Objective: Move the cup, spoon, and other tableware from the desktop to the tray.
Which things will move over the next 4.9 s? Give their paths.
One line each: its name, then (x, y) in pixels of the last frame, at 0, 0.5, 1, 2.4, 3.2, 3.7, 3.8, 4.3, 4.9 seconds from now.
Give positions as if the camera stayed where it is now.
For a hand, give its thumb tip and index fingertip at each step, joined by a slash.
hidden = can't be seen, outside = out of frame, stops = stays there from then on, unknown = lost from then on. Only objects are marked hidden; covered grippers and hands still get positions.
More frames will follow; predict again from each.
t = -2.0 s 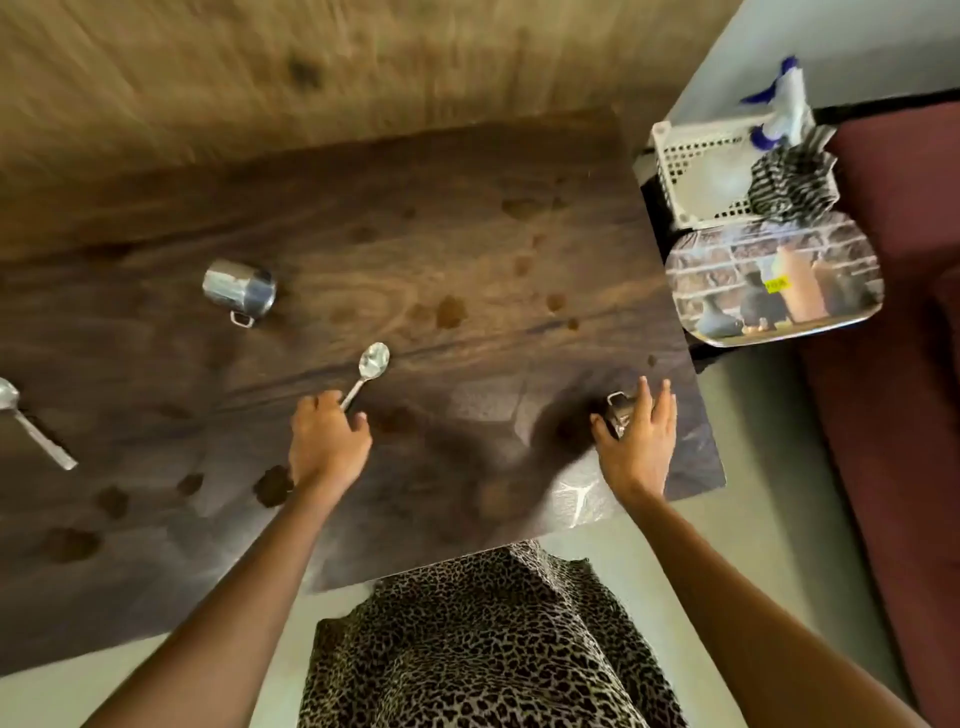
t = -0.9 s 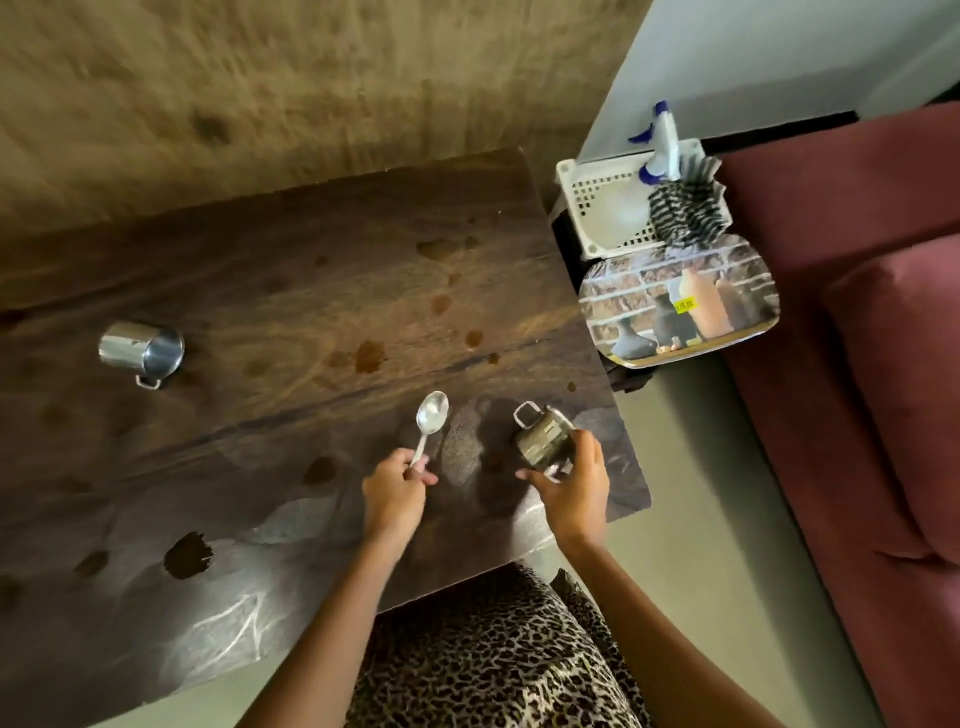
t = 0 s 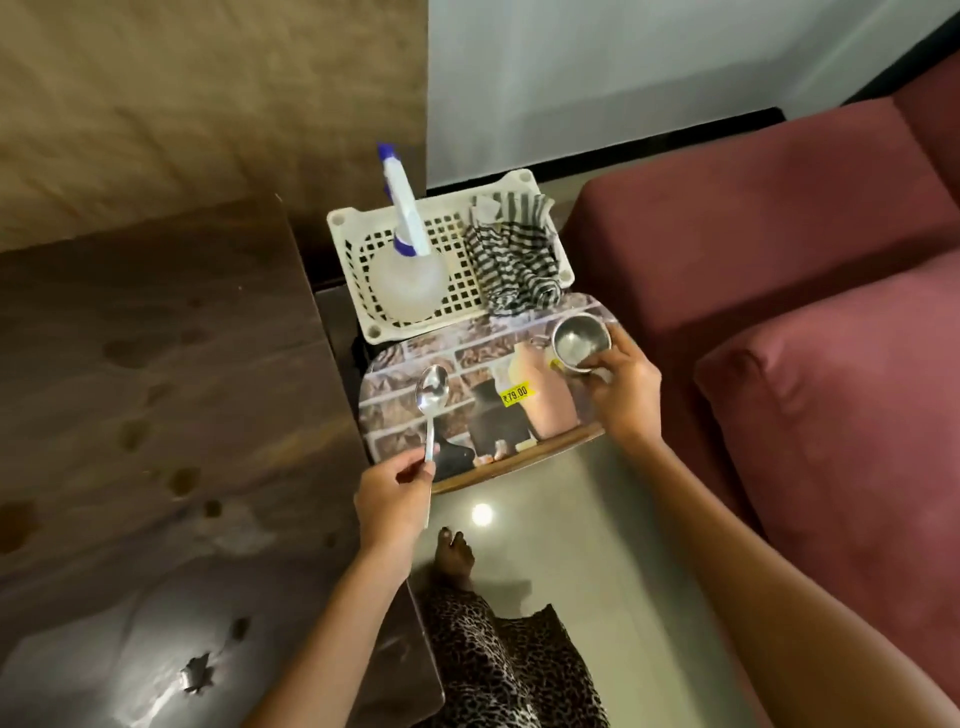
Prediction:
steel spoon: (430, 422) (459, 418) (445, 402) (427, 399) stops
left hand: (428, 461)/(425, 445) (464, 441)/(456, 424) (447, 425)/(444, 413) outside outside outside outside outside outside
right hand: (571, 380)/(575, 366) (586, 359)/(588, 333) (445, 414)/(443, 413) outside outside outside outside outside outside

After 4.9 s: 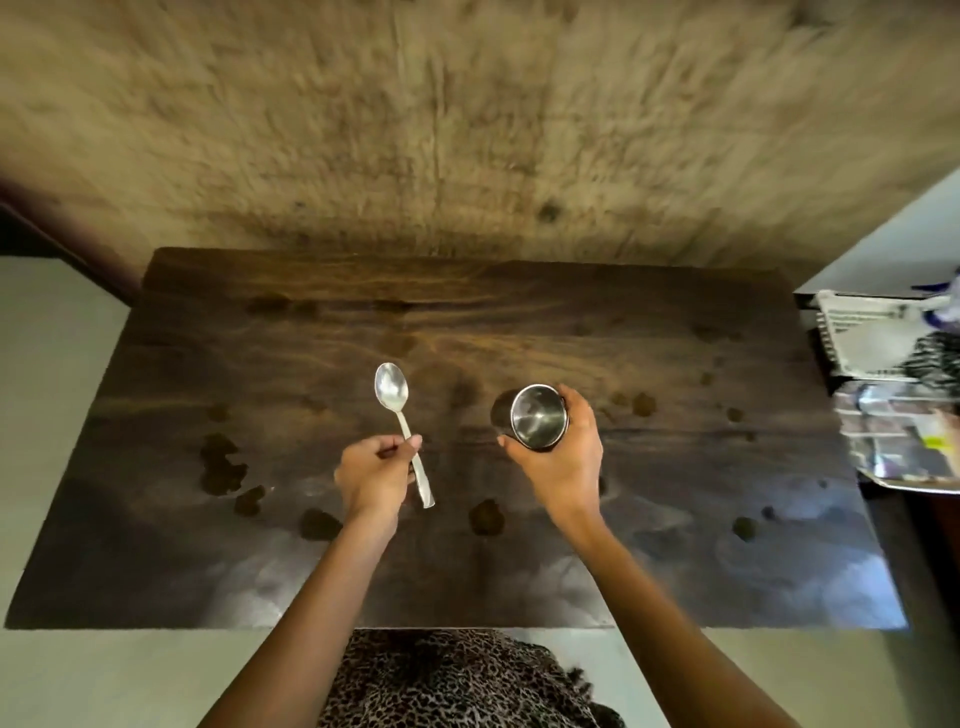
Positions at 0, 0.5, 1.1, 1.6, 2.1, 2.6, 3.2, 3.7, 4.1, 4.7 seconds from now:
small steel cup: (535, 416) (945, 529) outside outside outside stops
steel spoon: (403, 428) (712, 478) (895, 415) (947, 438) outside (952, 423) (919, 430) (931, 430) stops
white spray bottle with blue nozzle: (907, 330) (907, 330) (907, 330) (907, 330) (907, 330) (907, 330) (907, 330) (909, 326) (893, 329) outside
black and white checkered rag: (936, 362) (936, 362) (936, 362) (936, 362) (936, 362) (936, 362) (936, 362) (937, 343) (902, 354) (950, 323)
left hand: (424, 438)/(418, 443) (759, 503)/(767, 521) (935, 426)/(948, 432) outside outside outside (951, 431)/(955, 431) outside/(910, 303) (940, 324)/(905, 289) outside
right hand: (509, 440)/(565, 386) (886, 550)/(949, 478) outside outside outside outside (942, 457)/(941, 452) outside (914, 353)/(931, 341) outside

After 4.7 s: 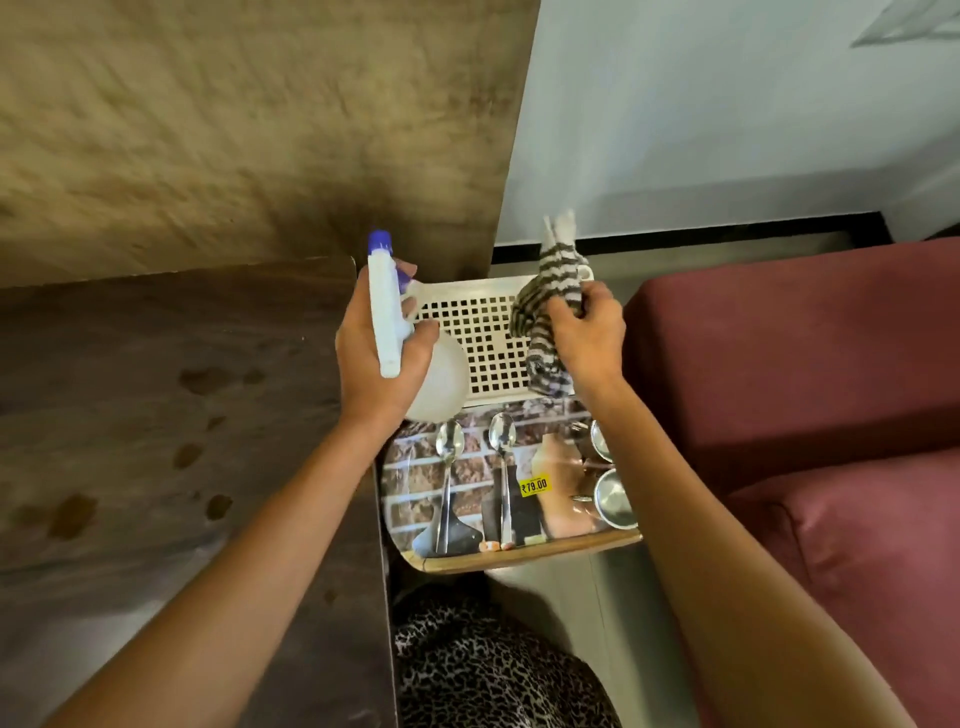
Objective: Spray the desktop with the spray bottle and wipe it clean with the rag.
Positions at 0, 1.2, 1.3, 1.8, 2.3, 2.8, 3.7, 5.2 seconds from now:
white spray bottle with blue nozzle: (413, 342) (71, 573) (65, 574) outside outside outside (45, 361) (24, 363)
black and white checkered rag: (552, 308) (321, 511) (318, 513) (285, 522) (280, 539) (339, 563) (349, 377) (342, 380)
left hand: (430, 321)/(416, 264) (88, 502)/(90, 480) (86, 506)/(89, 488) (1, 523)/outside (10, 579)/(29, 561) (7, 594)/(10, 597) (13, 332)/outside (5, 331)/outside
right hand: (554, 300)/(558, 293) (242, 544)/(249, 530) (236, 546)/(255, 524) (194, 557)/(195, 541) (185, 582)/(180, 570) (238, 617)/(283, 577) (235, 386)/(274, 349) (247, 381)/(271, 339)

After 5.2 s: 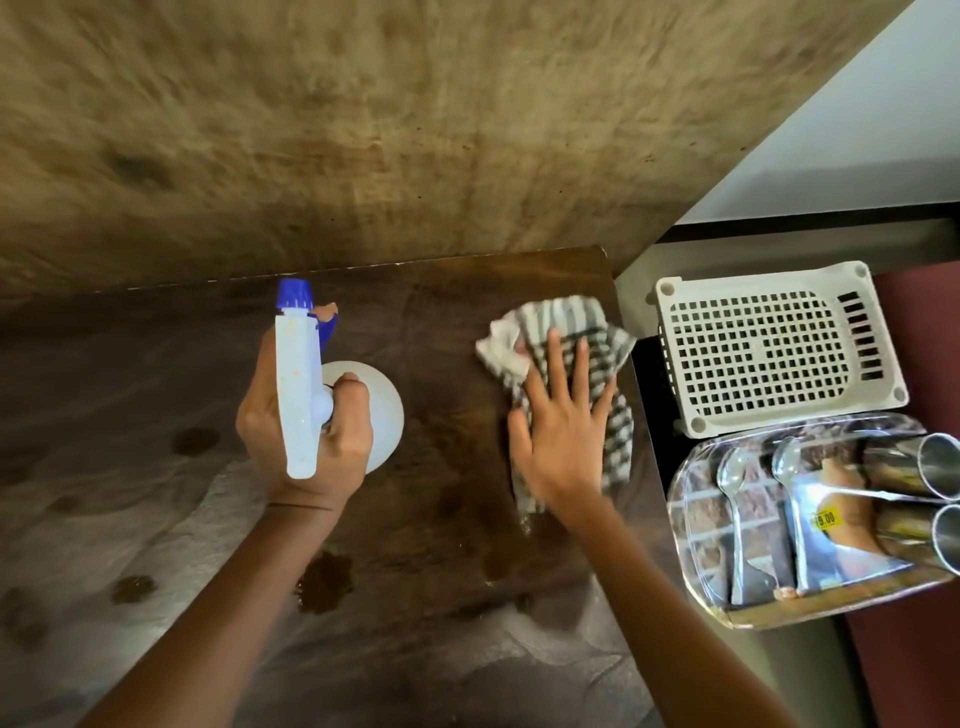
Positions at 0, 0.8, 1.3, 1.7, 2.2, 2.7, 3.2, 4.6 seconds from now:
white spray bottle with blue nozzle: (330, 399) (249, 416) (242, 419) (161, 485) (208, 518) (242, 527) (199, 653) outside
black and white checkered rag: (562, 393) (496, 468) (386, 345) (464, 334) (581, 448) (612, 506) (395, 508) outside
left hand: (342, 361)/(302, 335) (251, 389)/(220, 320) (245, 397)/(207, 321) (184, 452)/(129, 382) (226, 481)/(183, 413) (271, 497)/(222, 424) (214, 609)/(191, 525) outside
right hand: (516, 404)/(526, 351) (454, 507)/(437, 437) (341, 381)/(339, 324) (403, 337)/(419, 290) (532, 462)/(550, 400) (571, 504)/(590, 440) (345, 551)/(343, 477) outside

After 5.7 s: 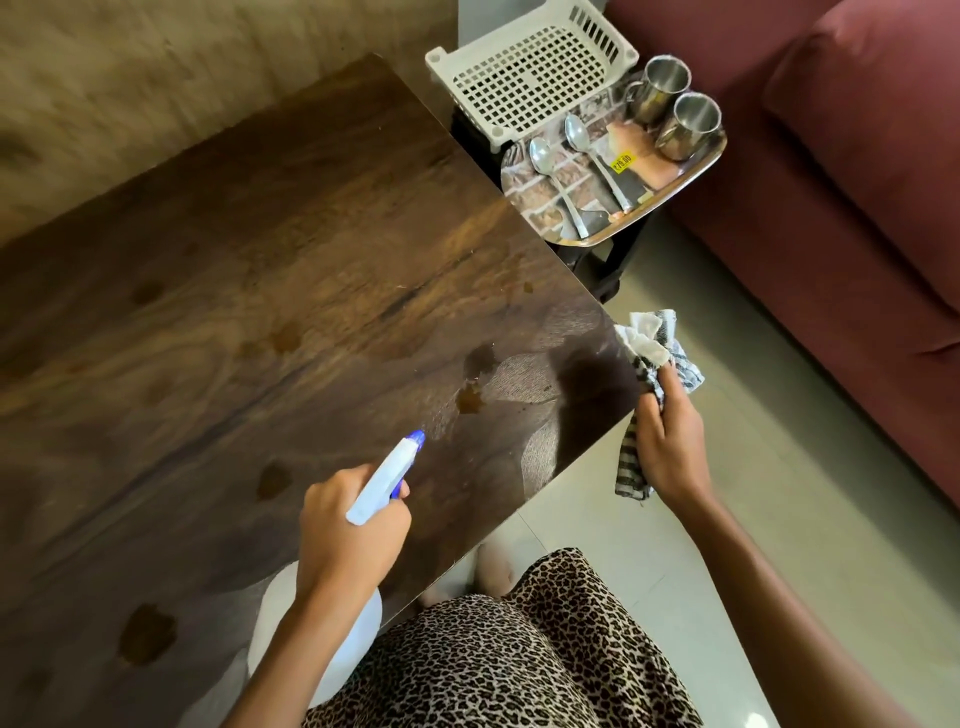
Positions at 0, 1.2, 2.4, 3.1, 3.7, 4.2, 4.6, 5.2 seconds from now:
white spray bottle with blue nozzle: (338, 578) (364, 324) (346, 345) (256, 418) (258, 422) (263, 428) (257, 428) (255, 546)
black and white checkered rag: (654, 390) (508, 241) (577, 328) (417, 303) (472, 322) (597, 366) (476, 296) (528, 436)
left hand: (385, 487)/(404, 493) (368, 306)/(352, 263) (357, 309)/(339, 291) (252, 397)/(214, 338) (252, 403)/(228, 350) (258, 408)/(231, 360) (256, 409)/(232, 361) (255, 520)/(258, 459)
right hand: (643, 392)/(638, 361) (468, 259)/(481, 219) (520, 344)/(538, 309) (388, 324)/(385, 277) (434, 338)/(443, 296) (560, 379)/(573, 344) (442, 324)/(443, 279) (520, 452)/(505, 403)

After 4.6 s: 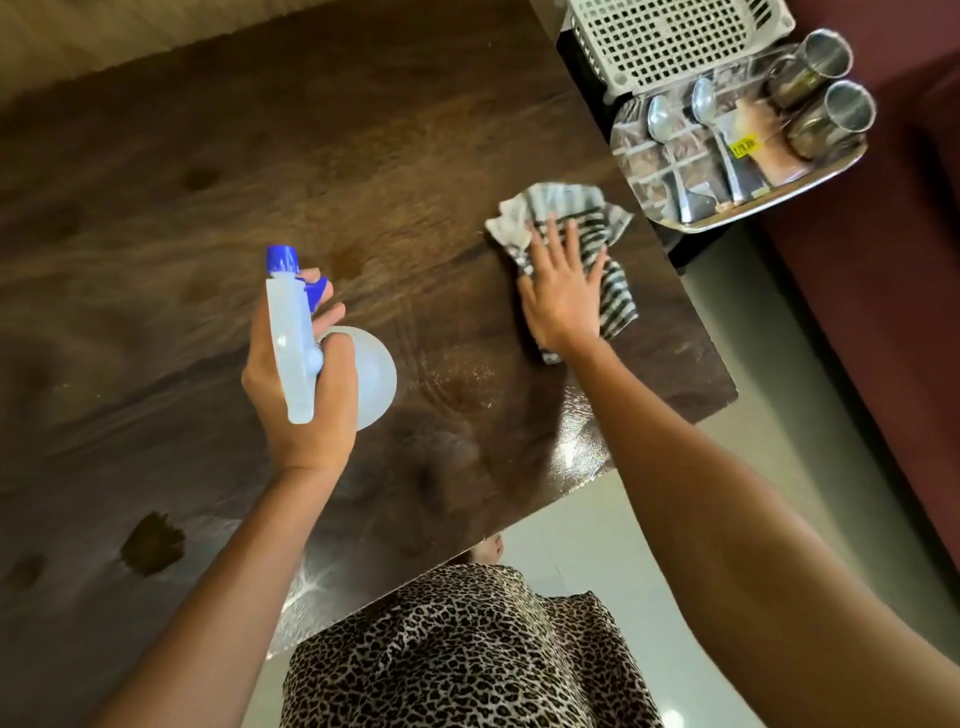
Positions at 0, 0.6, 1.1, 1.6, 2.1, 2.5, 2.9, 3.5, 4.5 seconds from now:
white spray bottle with blue nozzle: (322, 357) (310, 491) outside outside outside outside outside outside outside
black and white checkered rag: (564, 263) (602, 430) (577, 511) (563, 540) (506, 542) (482, 542) (466, 536) (456, 501) (520, 432)
left hand: (326, 336)/(307, 275) (314, 463)/(327, 395) (297, 664)/(322, 638) (244, 700)/(260, 696) outside outside (152, 636)/(138, 690) (95, 629)/(114, 618) outside
right hand: (520, 285)/(531, 236) (593, 445)/(581, 387) (561, 532)/(555, 473) (540, 562)/(538, 510) (483, 575)/(487, 505) (462, 563)/(464, 498) (447, 553)/(444, 491) (439, 515)/(437, 453) (476, 444)/(500, 400)

